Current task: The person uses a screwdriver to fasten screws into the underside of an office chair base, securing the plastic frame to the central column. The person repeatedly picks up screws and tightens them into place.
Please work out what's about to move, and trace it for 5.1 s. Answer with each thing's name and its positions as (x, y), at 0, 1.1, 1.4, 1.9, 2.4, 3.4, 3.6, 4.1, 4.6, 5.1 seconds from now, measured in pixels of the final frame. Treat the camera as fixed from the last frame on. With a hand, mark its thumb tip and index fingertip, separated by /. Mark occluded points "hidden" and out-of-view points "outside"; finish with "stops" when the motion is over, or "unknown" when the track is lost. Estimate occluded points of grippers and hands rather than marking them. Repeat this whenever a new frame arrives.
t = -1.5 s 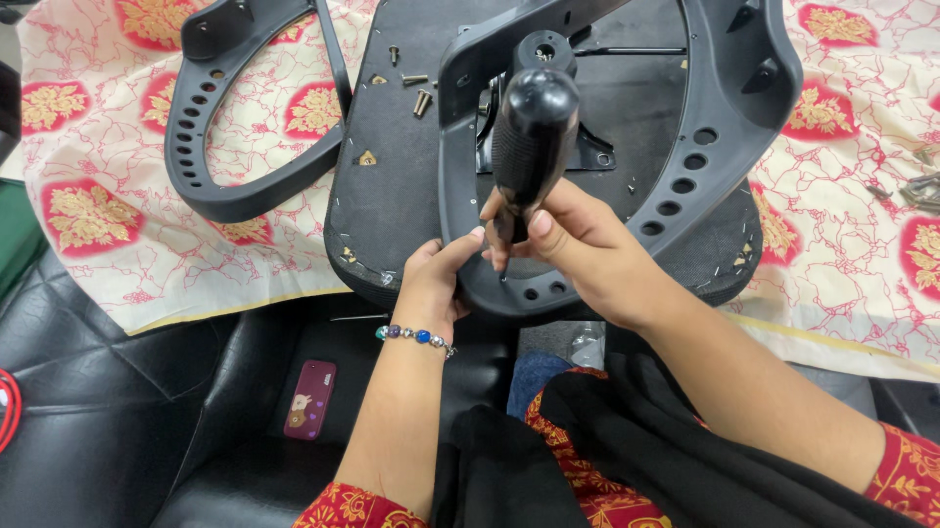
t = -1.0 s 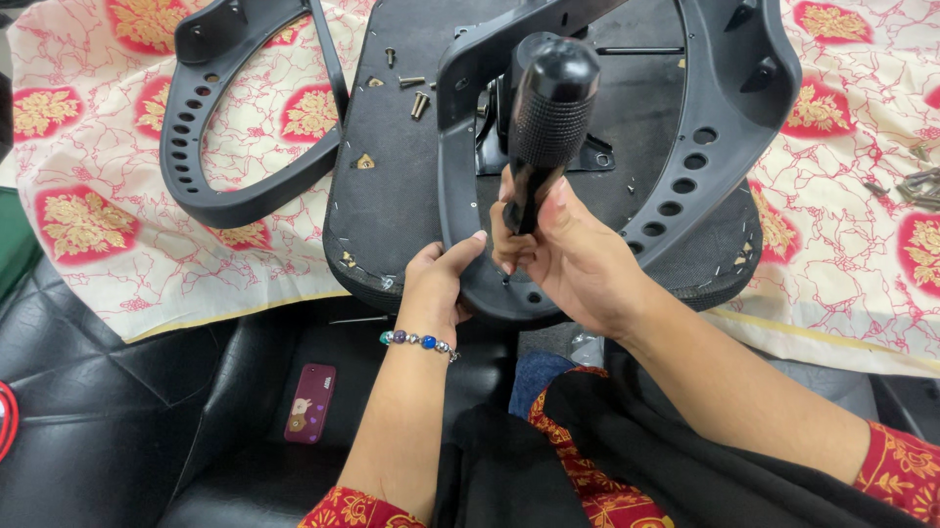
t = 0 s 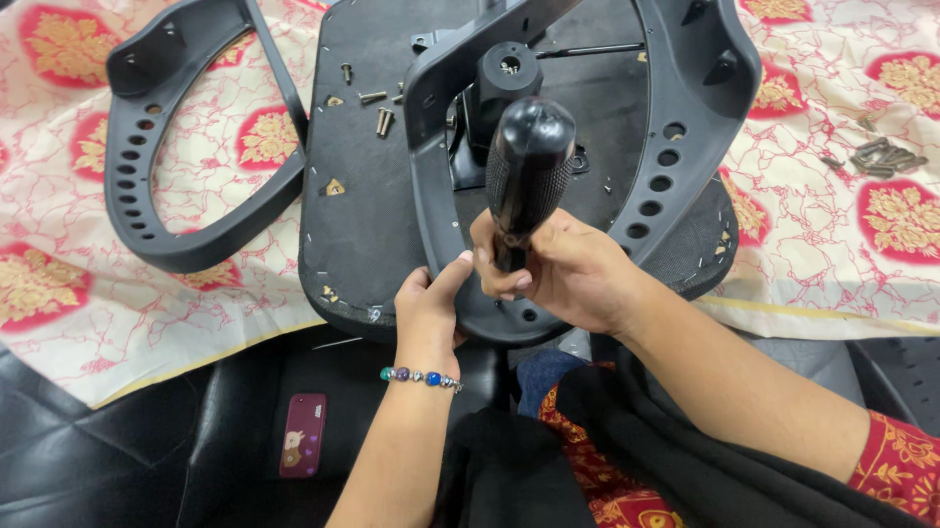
black-handled screwdriver: (521, 198) (460, 215) (470, 186) (488, 177) (478, 181) (521, 199) (535, 203) (515, 210) (493, 213) (489, 217)
black plastic armrest frame: (664, 161) (654, 179) (659, 181) (654, 190) (644, 203) (634, 216) (633, 215) (634, 212) stops
left hand: (464, 254)/(465, 264) (451, 264)/(452, 272) (462, 265)/(463, 270) (484, 290)/(476, 279) (475, 296)/(473, 283) (444, 265)/(464, 280) (442, 264)/(461, 277) (462, 301)/(464, 303) (454, 285)/(416, 296) (467, 355)/(502, 313)
right hand: (534, 234)/(490, 261) (488, 209)/(456, 255) (520, 202)/(446, 246) (514, 225)/(475, 238) (501, 225)/(462, 243) (539, 231)/(486, 238) (550, 210)/(497, 261) (517, 254)/(467, 252) (496, 260)/(464, 252) (519, 252)/(456, 252)

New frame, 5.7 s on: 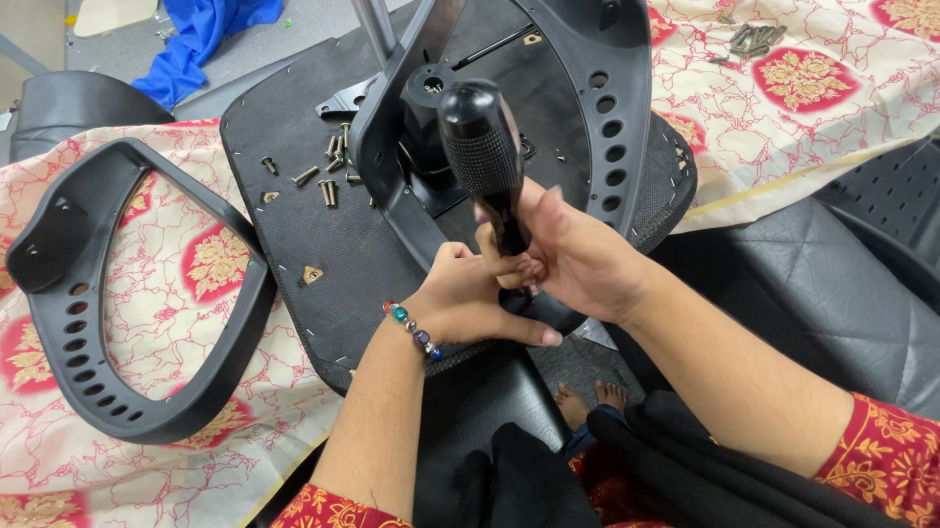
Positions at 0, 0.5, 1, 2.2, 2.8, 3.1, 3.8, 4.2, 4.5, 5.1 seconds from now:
black-handled screwdriver: (492, 176) (527, 162) (524, 165) (503, 162) (489, 176) (484, 176) (499, 152) (497, 162) (507, 163) (516, 161)
left hand: (554, 352)/(538, 275) (546, 351)/(525, 303) (547, 353)/(531, 297) (531, 321)/(527, 292) (535, 320)/(522, 298) (534, 319)/(530, 291) (535, 316)/(520, 301) (522, 349)/(530, 283) stops
right hand: (539, 200)/(493, 223) (558, 184)/(506, 227) (557, 191)/(493, 225) (549, 178)/(482, 220) (521, 207)/(479, 231) (520, 215)/(474, 218) (533, 192)/(479, 203) (530, 188)/(474, 220) (535, 192)/(487, 220) (546, 160)/(489, 220)

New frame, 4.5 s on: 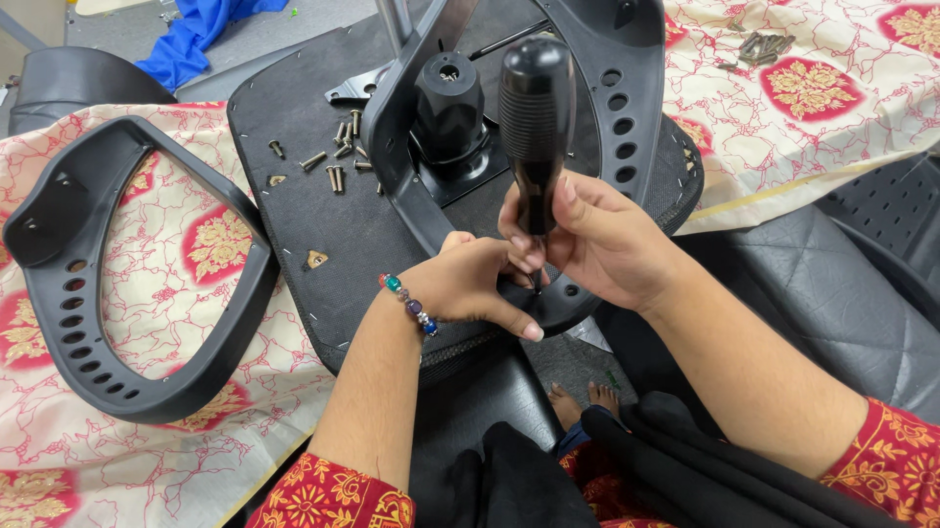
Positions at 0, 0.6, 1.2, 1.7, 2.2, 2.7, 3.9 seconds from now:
black-handled screwdriver: (535, 151) (544, 150) (540, 120) (580, 93) (651, 92) (653, 94) (657, 100)
black plastic armrest frame: (623, 129) (626, 126) (625, 113) (629, 89) (622, 79) (631, 77) (626, 85)
left hand: (536, 345)/(539, 286) (539, 343)/(540, 281) (539, 300)/(533, 283) (541, 290)/(532, 280) (532, 293)/(525, 294) (543, 291)/(533, 292) (569, 290)/(545, 290)
right hand: (563, 181)/(509, 209) (575, 149)/(512, 209) (571, 158)/(534, 213) (557, 155)/(535, 189) (620, 110)/(584, 142) (625, 106)/(579, 139) (645, 94)/(590, 144)

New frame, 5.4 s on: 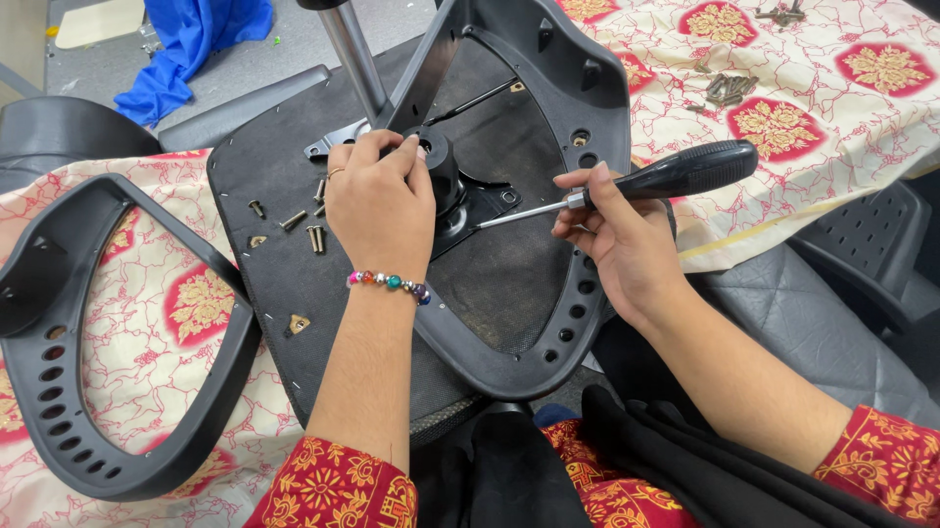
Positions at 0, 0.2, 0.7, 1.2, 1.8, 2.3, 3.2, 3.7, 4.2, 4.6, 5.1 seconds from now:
black-handled screwdriver: (639, 185) (640, 186) (633, 189) (621, 194) (618, 191) (614, 197) (604, 192) (609, 187) (610, 187) (612, 191) (620, 190)
black plastic armrest frame: (587, 161) (587, 161) (587, 161) (598, 162) (601, 160) (605, 153) (597, 154) (600, 149) (602, 151) stops
left hand: (418, 151)/(415, 145) (417, 151)/(417, 147) (414, 278)/(403, 249) (431, 294)/(448, 292) (433, 299)/(449, 296) (436, 289)/(451, 293) (429, 288)/(449, 289) (480, 321)/(477, 312) (481, 336)/(482, 317) (469, 304)/(471, 296) (540, 364)/(519, 353)
right hand: (603, 168)/(564, 187) (603, 170)/(566, 189) (588, 181)/(559, 200) (573, 199)/(548, 217) (575, 194)/(554, 224) (560, 208)/(552, 233) (560, 203)/(552, 229) (563, 200)/(551, 227) (564, 204)/(553, 227) (569, 200)/(556, 227) (576, 200)/(562, 221)

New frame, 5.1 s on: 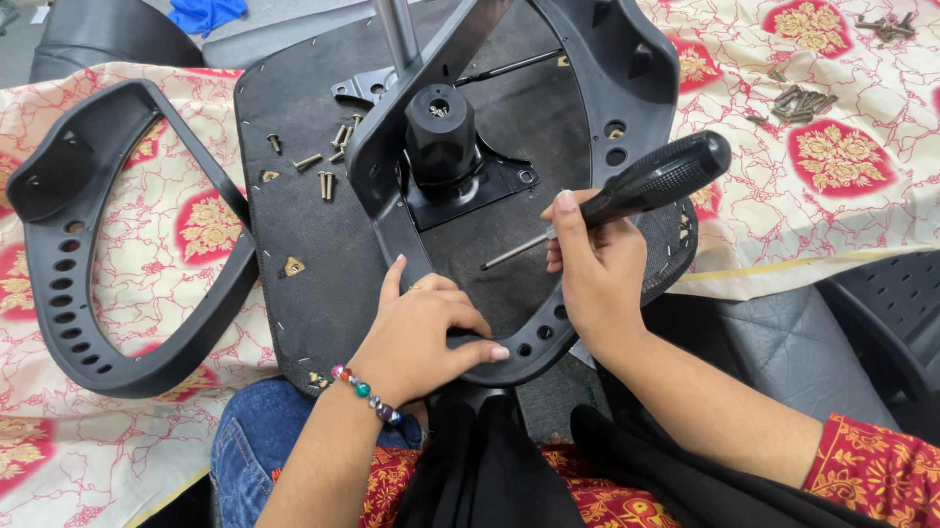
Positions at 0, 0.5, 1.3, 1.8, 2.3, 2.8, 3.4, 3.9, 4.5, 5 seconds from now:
black-handled screwdriver: (617, 198) (620, 198) (609, 199) (552, 191) (526, 191) (513, 197) (488, 197) (519, 199) (461, 193) (378, 210)
black plastic armrest frame: (615, 157) (615, 157) (616, 157) (633, 182) (615, 160) stops
left hand: (497, 358)/(482, 342) (433, 271)/(417, 248) (438, 296)/(429, 285) (420, 286)/(421, 261) (418, 289)/(425, 268) (419, 288)/(430, 269) (423, 289)/(431, 268) (433, 295)/(429, 268) (433, 295)/(433, 270) (439, 279)/(427, 264)
right hand: (566, 199)/(551, 218) (562, 198)/(550, 214) (552, 202)/(543, 212) (493, 214)/(486, 216) (468, 229)/(468, 226) (449, 238)/(455, 232) (435, 238)/(451, 239) (459, 233)/(463, 231) (426, 244)/(433, 223) (395, 266)/(391, 234)

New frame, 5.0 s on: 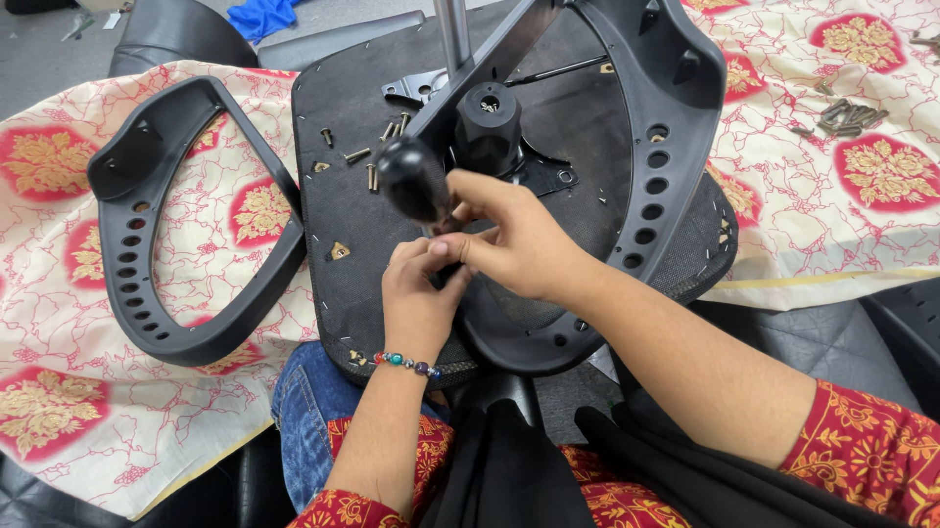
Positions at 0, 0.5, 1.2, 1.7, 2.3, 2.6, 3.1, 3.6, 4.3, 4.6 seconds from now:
black-handled screwdriver: (421, 194) (451, 130) (466, 126) (488, 127) (491, 126) (468, 142) (514, 124) (480, 135) (451, 157) (445, 165)
left hand: (473, 268)/(462, 253) (482, 261)/(466, 253) (477, 272)/(460, 243) (459, 272)/(451, 223) (444, 266)/(433, 220) (444, 265)/(438, 223) (468, 270)/(472, 251) (463, 269)/(469, 252) (479, 266)/(470, 254) (477, 266)/(471, 241)
right hand: (435, 247)/(432, 218) (474, 176)/(441, 173) (487, 166)/(458, 166) (504, 152)/(468, 167) (510, 141)/(470, 168) (504, 150)/(460, 180) (525, 137)/(485, 158) (498, 161)/(452, 182) (487, 180)/(449, 202) (482, 161)/(434, 210)

